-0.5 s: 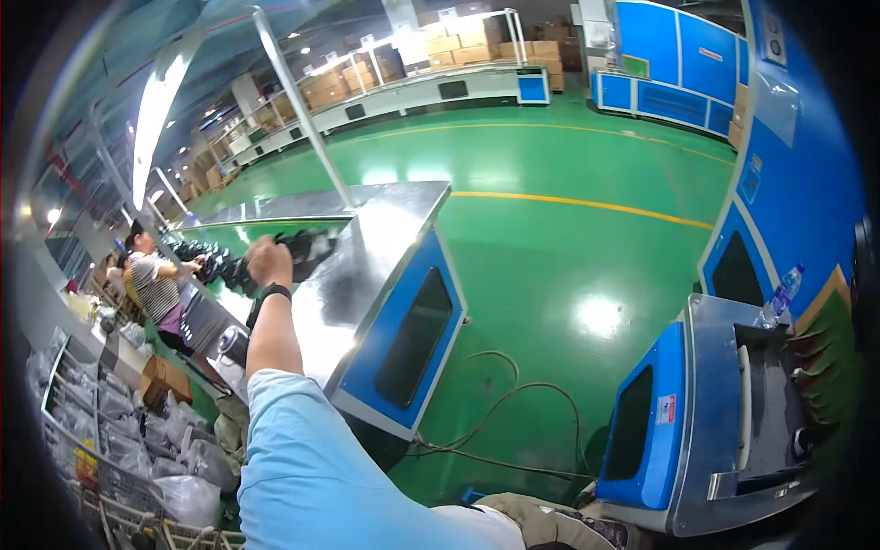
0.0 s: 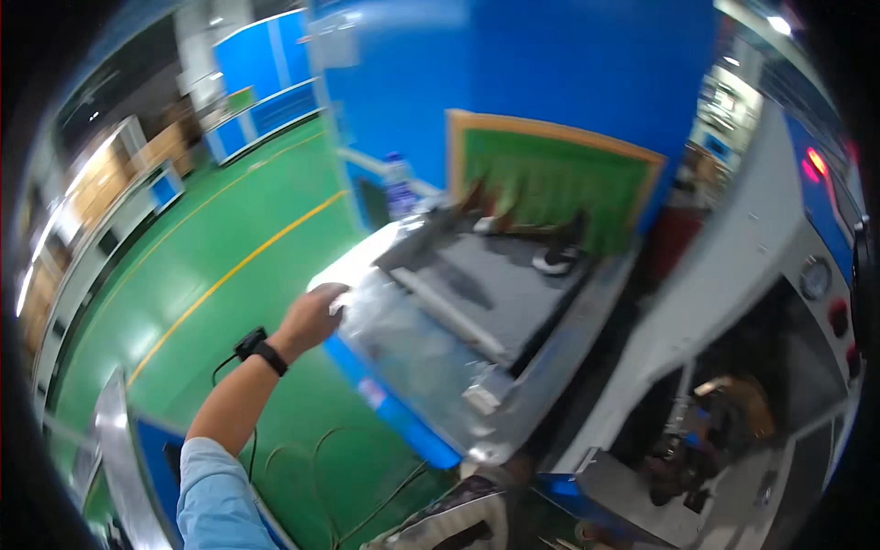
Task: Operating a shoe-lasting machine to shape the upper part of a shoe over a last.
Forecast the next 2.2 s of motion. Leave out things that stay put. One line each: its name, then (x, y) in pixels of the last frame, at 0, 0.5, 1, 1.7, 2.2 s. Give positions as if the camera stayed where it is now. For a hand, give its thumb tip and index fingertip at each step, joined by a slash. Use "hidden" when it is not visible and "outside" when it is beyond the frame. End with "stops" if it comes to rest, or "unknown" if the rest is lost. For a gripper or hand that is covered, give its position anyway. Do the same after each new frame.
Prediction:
black shoe with white stripes: (560, 249) (563, 233) (603, 521) (740, 515) (744, 462)
left hand: (337, 310)/(344, 290) (567, 251)/(554, 233) (579, 533)/(581, 511) (599, 536)/(576, 546) (589, 545)/outside
right hand: outside outside outside/(628, 532) (736, 524)/(782, 470) (745, 438)/(772, 393)

